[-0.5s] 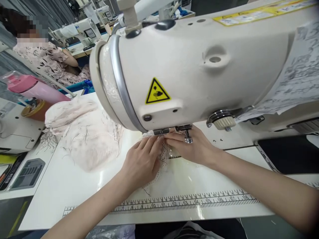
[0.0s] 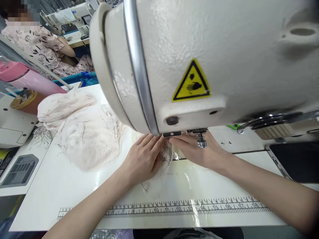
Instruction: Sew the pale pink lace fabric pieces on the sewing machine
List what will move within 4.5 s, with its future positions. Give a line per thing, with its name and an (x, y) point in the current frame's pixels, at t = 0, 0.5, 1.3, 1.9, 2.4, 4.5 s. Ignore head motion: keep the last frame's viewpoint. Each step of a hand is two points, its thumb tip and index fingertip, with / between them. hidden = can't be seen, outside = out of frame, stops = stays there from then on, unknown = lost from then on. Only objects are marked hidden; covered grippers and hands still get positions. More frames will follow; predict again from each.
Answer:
pale pink lace piece: (159, 163) (160, 162) (161, 153) (154, 145) (159, 142) (160, 142)
left hand: (160, 154)/(167, 136) (160, 152)/(168, 136) (161, 153)/(170, 145) (129, 165)/(137, 157) (144, 148)/(156, 148) (157, 154)/(168, 141)

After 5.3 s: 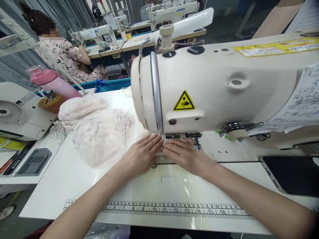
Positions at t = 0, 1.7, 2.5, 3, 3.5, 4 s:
left hand: (154, 153)/(165, 142) (162, 151)/(168, 141) (156, 148)/(163, 142) (155, 151)/(157, 157) (160, 155)/(159, 157) (155, 158)/(165, 143)

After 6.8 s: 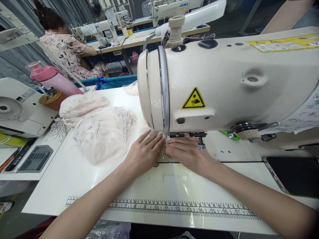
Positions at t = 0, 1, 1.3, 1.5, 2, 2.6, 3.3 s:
pale pink lace piece: (159, 138) (155, 135) (154, 135) (153, 135) (152, 133) (153, 135) (151, 132)
left hand: (159, 147)/(166, 140) (163, 151)/(167, 139) (164, 152)/(168, 139) (164, 151)/(168, 138) (163, 149)/(168, 139) stops

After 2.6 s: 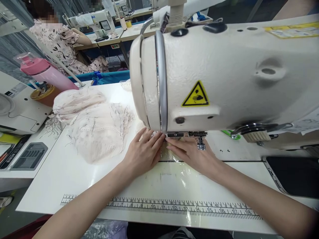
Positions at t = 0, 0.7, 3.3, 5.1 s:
pale pink lace piece: (99, 133) (99, 133) (150, 196) (163, 166)
left hand: (161, 147)/(164, 135) (162, 147)/(162, 133) (144, 143)/(144, 149) (170, 152)/(172, 140)
right hand: (172, 146)/(166, 139) (170, 147)/(166, 135) (179, 134)/(181, 140) (174, 136)/(171, 138)

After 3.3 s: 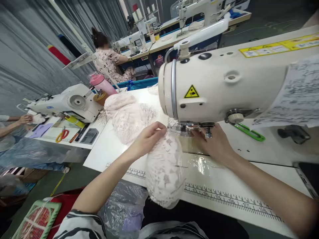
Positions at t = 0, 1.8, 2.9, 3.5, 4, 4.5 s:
pale pink lace piece: (165, 166) (178, 154) (179, 141) stops
left hand: (164, 129)/(163, 134) (185, 143)/(188, 134) (177, 151)/(180, 145) (177, 147)/(185, 146) (178, 149)/(184, 147) (184, 150)/(185, 146)
right hand: (194, 129)/(196, 135) (190, 131)/(187, 133) (193, 146)/(193, 148) (192, 144)/(187, 147) (190, 143)/(187, 143) (191, 140)/(188, 141)

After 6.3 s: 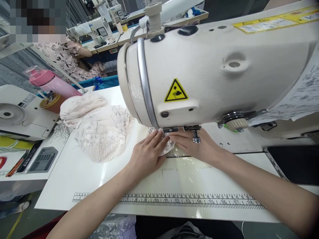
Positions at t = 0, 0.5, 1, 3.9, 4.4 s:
pale pink lace piece: (159, 139) (155, 137) (154, 135) (159, 138) (154, 136)
left hand: (163, 150)/(169, 136) (163, 147)/(169, 136) (157, 145)/(163, 143) (162, 148)/(167, 135) (162, 148)/(171, 139)

